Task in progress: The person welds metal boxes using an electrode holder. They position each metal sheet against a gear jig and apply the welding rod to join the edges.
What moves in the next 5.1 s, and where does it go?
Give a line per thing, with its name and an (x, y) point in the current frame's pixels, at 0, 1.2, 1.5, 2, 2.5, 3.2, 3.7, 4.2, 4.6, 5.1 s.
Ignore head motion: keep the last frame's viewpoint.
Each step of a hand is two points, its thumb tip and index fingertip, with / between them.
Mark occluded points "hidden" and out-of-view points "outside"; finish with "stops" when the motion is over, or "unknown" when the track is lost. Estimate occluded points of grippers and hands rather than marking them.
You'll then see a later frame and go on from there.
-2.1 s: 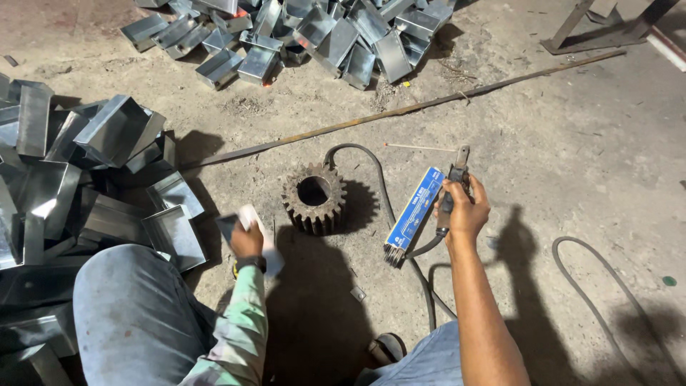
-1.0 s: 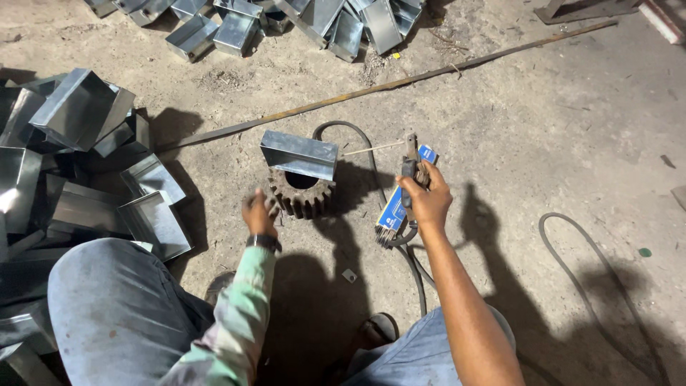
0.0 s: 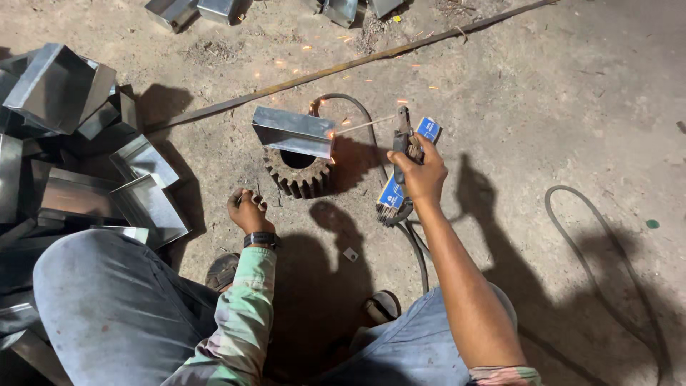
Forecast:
electrode holder with welding rod: (402, 145) (415, 140) (423, 143) (424, 145) (407, 152) (391, 154) (392, 153) (392, 156) (426, 144) (410, 148)
folded sheet metal box: (294, 132) (294, 132) (288, 131) (292, 136) (286, 148) (281, 153) (281, 153) (281, 153) (281, 153) (286, 178)
left hand: (247, 191)/(240, 189) (248, 194)/(249, 195) (262, 135)/(259, 138) (285, 112)/(281, 115) (290, 139)/(290, 133) (226, 165)/(228, 162) (232, 163)/(230, 164) (242, 163)/(239, 162) (287, 157)/(288, 130) (300, 204)/(303, 197)
right hand: (391, 152)/(410, 135) (406, 152)/(422, 133) (409, 152)/(423, 137) (417, 153)/(427, 139) (399, 162)/(415, 144) (383, 166)/(403, 145) (387, 168)/(397, 148) (388, 170)/(397, 153) (418, 152)/(428, 138) (403, 161)/(418, 142)

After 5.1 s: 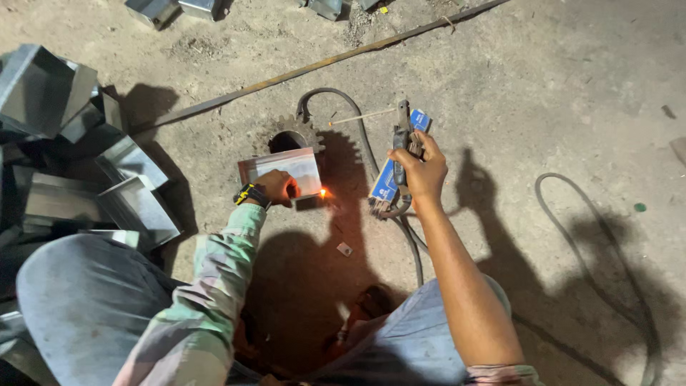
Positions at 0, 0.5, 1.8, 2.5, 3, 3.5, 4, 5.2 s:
electrode holder with welding rod: (402, 139) (397, 141) (381, 145) (382, 147) (396, 131) (393, 138) (382, 142) (407, 134)
folded sheet metal box: (281, 176) (279, 164) (276, 138) (276, 138) (276, 138) (275, 134) (276, 132) (276, 125)
left hand: (296, 201)/(299, 194) (280, 146)/(280, 146) (230, 189)/(222, 186) (233, 191)/(226, 189) (244, 161)/(244, 160) (255, 119)/(250, 124) (226, 150)/(217, 156) (268, 110)/(270, 112)
right hand: (395, 152)/(410, 134) (391, 155)/(409, 136) (373, 161)/(397, 135) (378, 165)/(385, 141) (388, 150)/(405, 127) (385, 151)/(404, 130) (375, 157)/(398, 131) (398, 147)/(414, 126)

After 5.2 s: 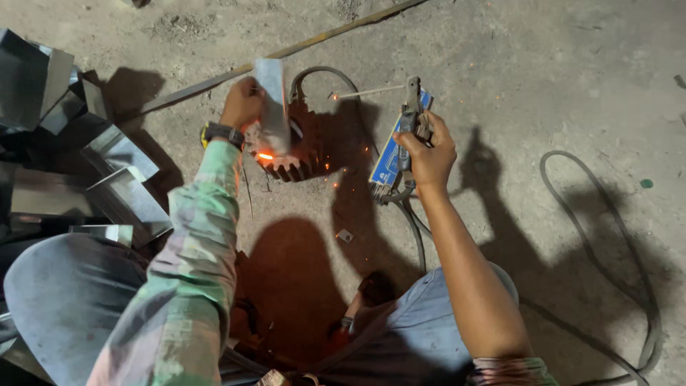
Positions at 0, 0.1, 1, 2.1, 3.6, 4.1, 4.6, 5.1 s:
electrode holder with welding rod: (409, 120) (410, 120) (386, 130) (384, 132) (376, 128) stops
folded sheet metal box: (271, 107) (285, 106) (270, 133) stops
left hand: (263, 91)/(265, 93) (270, 88)/(268, 88) (219, 155)/(217, 149) (217, 147)/(215, 142) (228, 147)/(227, 143) stops
right hand: (400, 134)/(417, 112) (399, 135)/(419, 113) (376, 147)/(398, 122) (374, 148)/(392, 124) (364, 145)/(390, 123) (362, 146)/(390, 124) (368, 144)/(390, 119) (365, 146)/(394, 126)

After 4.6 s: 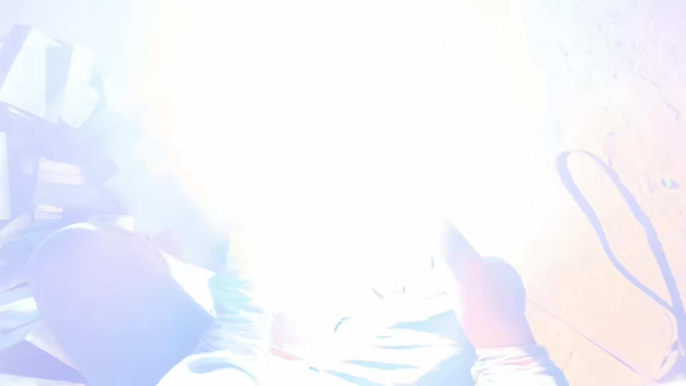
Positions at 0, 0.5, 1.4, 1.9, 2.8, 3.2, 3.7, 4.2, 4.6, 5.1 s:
electrode holder with welding rod: (387, 130) (386, 132) (391, 127) (382, 132) (390, 126) (475, 146) (491, 145) (470, 138) (441, 160) (422, 156)
folded sheet metal box: (282, 136) (282, 136) (282, 136) (282, 136) (282, 136) (288, 137) (297, 149) outside stops
folded sheet metal box: (145, 200) (145, 200) (145, 200) (145, 200) (145, 200) (145, 200) (145, 200) (145, 200) (154, 180) (199, 160)
left hand: (241, 146)/(241, 144) (240, 148)/(240, 145) (241, 149)/(241, 146) (241, 147)/(240, 144) (243, 146)/(243, 143) (293, 148)/(297, 117) (282, 140)/(285, 122) (231, 119)/(202, 98) (221, 198)/(198, 204) (236, 156)/(238, 164)
right hand: (377, 147)/(399, 122) (374, 148)/(402, 129) (377, 146)/(405, 127) (370, 149)/(398, 128) (376, 141)/(405, 122) (495, 119)/(484, 131) (506, 121)/(501, 128) (492, 113)/(476, 123) (447, 142)/(442, 148) (416, 152)/(434, 148)

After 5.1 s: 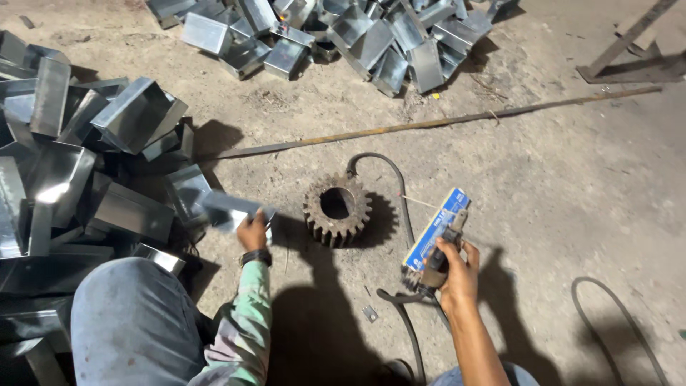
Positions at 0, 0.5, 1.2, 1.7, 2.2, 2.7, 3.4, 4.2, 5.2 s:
electrode holder with welding rod: (444, 247) (439, 234) (406, 229) (404, 229) (404, 232) (404, 231) (400, 238) stops
folded sheet metal box: (238, 214) (323, 181) (328, 181) (328, 181) (328, 181) (328, 181) (322, 178) (353, 190) (349, 190)
left hand: (261, 205)/(261, 212) (341, 176)/(340, 179) (273, 220)/(267, 217) (271, 222)/(264, 218) (270, 221)/(262, 217) (273, 221)/(265, 218) (305, 170)/(287, 166) (338, 171)/(339, 165) (326, 195)/(337, 179)
right hand: (439, 242)/(456, 240) (425, 237)/(451, 223) (389, 239)/(423, 218) (386, 239)/(421, 216) (386, 240)/(410, 215) (385, 243)/(414, 222) (378, 243)/(416, 230) (374, 247)/(419, 236) (371, 245)/(414, 233)

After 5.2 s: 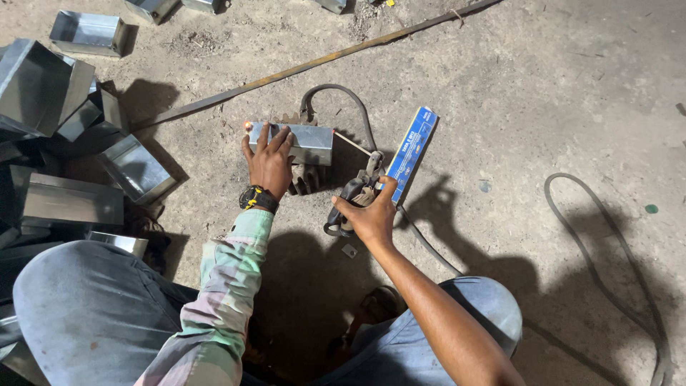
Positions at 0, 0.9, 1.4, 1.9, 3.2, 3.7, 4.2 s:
electrode holder with welding rod: (359, 187) (364, 190) (376, 179) (362, 187) (347, 193) stops
folded sheet metal box: (290, 144) (293, 138) (287, 146) (286, 169) (276, 140) stops
left hand: (283, 154)/(291, 134) (289, 159)/(292, 134) (292, 148)/(291, 125) (292, 197)/(295, 188) (222, 178)/(219, 178) (228, 175)/(222, 172) (234, 176)/(229, 176)
right hand: (335, 198)/(378, 178) (339, 203)/(373, 185) (351, 187)/(393, 176) (337, 199)/(379, 182) (325, 207)/(364, 179) (340, 205)/(355, 180) (337, 213)/(356, 186)

